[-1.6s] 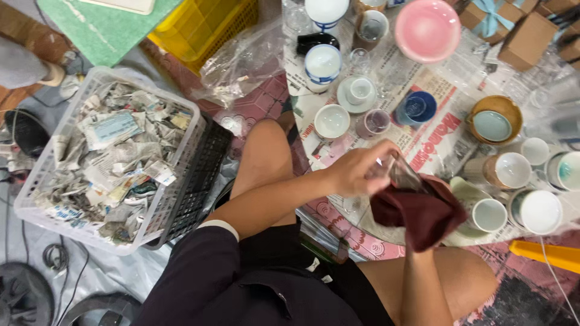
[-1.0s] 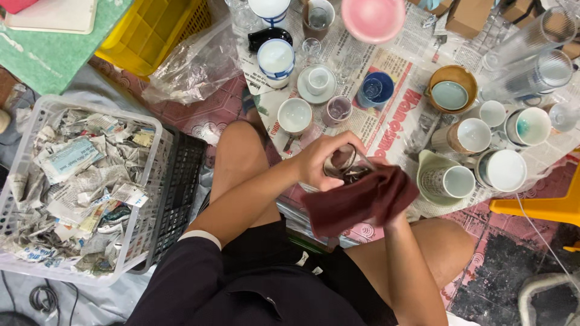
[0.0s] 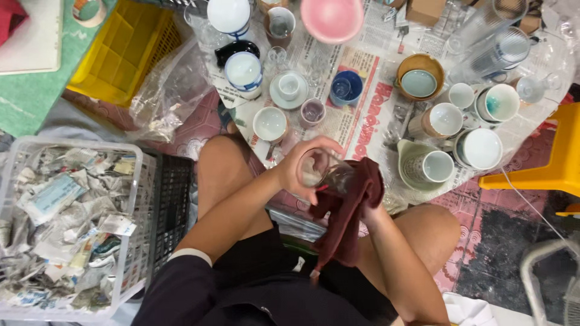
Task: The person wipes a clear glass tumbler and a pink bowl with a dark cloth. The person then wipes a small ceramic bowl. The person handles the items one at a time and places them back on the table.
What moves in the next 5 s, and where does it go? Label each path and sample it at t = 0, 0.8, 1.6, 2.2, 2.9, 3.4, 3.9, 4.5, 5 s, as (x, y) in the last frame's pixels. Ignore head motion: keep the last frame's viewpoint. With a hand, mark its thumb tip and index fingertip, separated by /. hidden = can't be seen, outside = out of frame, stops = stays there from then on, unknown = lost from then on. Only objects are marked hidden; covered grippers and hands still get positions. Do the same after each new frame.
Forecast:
clear glass tumbler: (324, 172) (335, 191) (341, 160) (319, 159) (328, 171) (353, 152) (349, 158) (336, 164) (333, 167)
dark maroon cloth: (349, 208) (340, 218) (337, 187) (405, 162) (331, 182) (372, 175) (364, 175) (354, 181) (354, 179)
left hand: (316, 194)/(337, 150) (319, 196)/(358, 172) (339, 185)/(350, 146) (320, 181)/(332, 138) (323, 179)/(338, 153) (328, 163)/(336, 136) (329, 169)/(332, 139) (315, 141)/(328, 145) (330, 187)/(327, 149)
right hand: (349, 177)/(347, 164) (328, 212)/(310, 184) (323, 186)/(337, 153) (422, 176)/(414, 152) (336, 199)/(332, 175) (370, 186)/(371, 173) (370, 187)/(368, 173) (350, 192)/(350, 176) (351, 180)/(342, 180)

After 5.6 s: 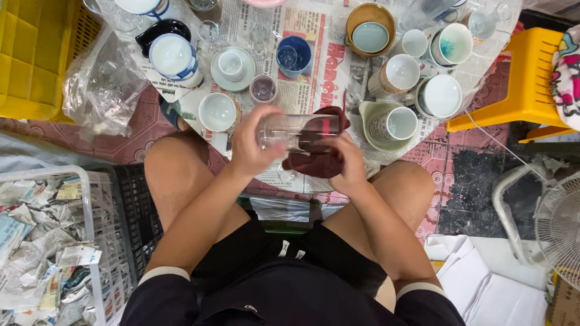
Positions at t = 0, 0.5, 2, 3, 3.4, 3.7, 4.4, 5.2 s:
clear glass tumbler: (297, 133) (319, 134) (317, 138) (309, 136) (307, 135) (303, 130) (290, 137) (275, 144)
dark maroon cloth: (319, 152) (348, 139) (334, 163) (306, 156) (320, 160) (346, 141) (305, 147) (313, 148)
left hand: (286, 141)/(280, 115) (287, 135)/(305, 131) (290, 130)/(324, 142) (308, 190)/(325, 157) (320, 177)/(304, 126) (315, 172)/(302, 124) (314, 182)/(319, 142) (293, 148)/(297, 124)
right hand: (322, 160)/(319, 144) (337, 143)/(344, 122) (333, 171)/(363, 118) (332, 174)/(331, 114) (325, 148)/(329, 132) (363, 140)/(367, 137) (295, 194)/(288, 175) (330, 155)/(315, 136)

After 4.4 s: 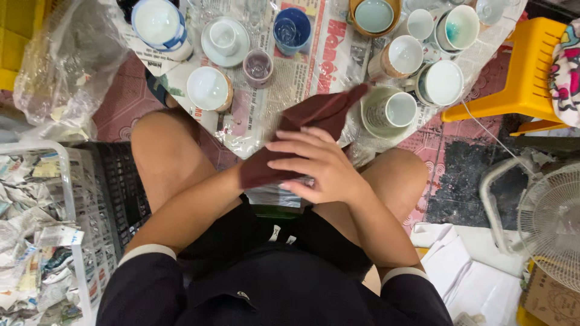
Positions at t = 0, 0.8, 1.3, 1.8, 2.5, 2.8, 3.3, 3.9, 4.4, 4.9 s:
clear glass tumbler: (287, 120) (271, 128) hidden hidden (290, 144) (292, 128) hidden hidden hidden (292, 128)
dark maroon cloth: (304, 131) (310, 133) (325, 113) (325, 121) (336, 140) (330, 134) (323, 114) (306, 159) (304, 140) (331, 138)
left hand: (311, 168)/(317, 126) (291, 132)/(296, 106) (286, 116)/(279, 128) (290, 130)/(293, 130) (282, 125)/(302, 139) (291, 132)/(292, 146) (294, 132)/(282, 149) (309, 191)/(306, 187) (313, 154)/(303, 160) (275, 111)/(301, 129)
right hand: (292, 180)/(285, 161) (328, 140)/(312, 120) (316, 130)/(332, 99) (329, 122)/(333, 102) (328, 147)/(338, 118) (317, 146)/(326, 117) (312, 141)/(321, 117) (312, 204)/(287, 158) (302, 181)/(292, 147) (306, 142)/(314, 116)

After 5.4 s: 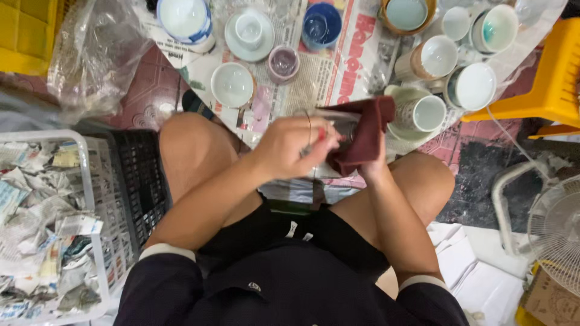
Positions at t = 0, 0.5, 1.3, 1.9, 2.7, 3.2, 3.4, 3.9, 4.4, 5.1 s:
clear glass tumbler: (332, 131) (323, 112) (335, 133) (317, 132) (324, 163) (324, 132) (330, 130) (351, 141) (303, 150) (446, 156)
dark maroon cloth: (361, 134) (364, 121) (354, 133) (354, 129) (327, 177) (333, 137) (349, 126) (361, 134) (312, 145) (395, 158)
left hand: (331, 143)/(330, 147) (280, 108)/(288, 92) (310, 155)/(321, 107) (301, 122)/(288, 131) (319, 180)/(323, 138) (317, 144)/(307, 106) (304, 113)/(294, 97) (310, 148)/(301, 114) (296, 169)/(304, 125) (363, 143)/(371, 101)
right hand: (363, 123)/(352, 118) (357, 136)/(356, 116) (373, 114)/(357, 103) (326, 157)/(343, 129) (313, 191)/(298, 148) (308, 167)/(309, 120) (305, 136)/(327, 89) (325, 145)/(338, 114) (321, 148)/(319, 142) (350, 173)/(363, 127)

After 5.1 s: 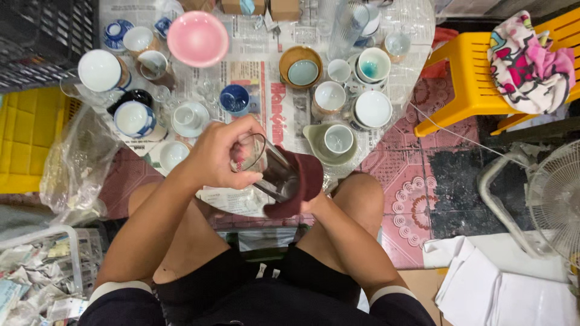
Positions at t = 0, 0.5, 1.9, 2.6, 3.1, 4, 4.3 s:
clear glass tumbler: (266, 167) (273, 109) outside outside stops
dark maroon cloth: (299, 181) (314, 161) (300, 139) (269, 166) (265, 163) (270, 156) (271, 155)
pink bowl: (198, 39) (198, 39) (198, 39) (198, 39) (208, 29) (204, 9) (206, 62)
left hand: (257, 176)/(255, 143) (239, 97)/(256, 93) (331, 25)/outside (217, 60)/(217, 23) (235, 63)/(225, 17) (224, 33)/(215, 10) (170, 61)/(176, 58)
right hand: (263, 204)/(263, 164) (295, 154)/(302, 128) (300, 147)/(293, 127) (259, 162)/(240, 142) (262, 153)/(235, 149) (276, 136)/(247, 151) (274, 137)/(248, 134)

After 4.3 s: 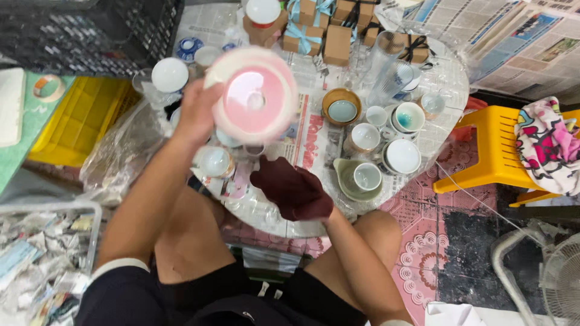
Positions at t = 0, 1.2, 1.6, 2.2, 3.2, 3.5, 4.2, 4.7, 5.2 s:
dark maroon cloth: (290, 188) (244, 209) (219, 236) (238, 219) (273, 224) (286, 204) (281, 202) (271, 212) (296, 192)
pink bowl: (251, 96) (218, 229) (216, 205) (220, 237) hidden hidden (275, 239) (287, 226) (298, 213)
right hand: (297, 172)/(273, 164) (225, 254)/(229, 225) (206, 324)/(191, 262) (216, 272)/(210, 230) (295, 222)/(292, 213) (312, 216)/(318, 202) (330, 208)/(328, 208) (286, 206)/(295, 188) (317, 197)/(318, 188)

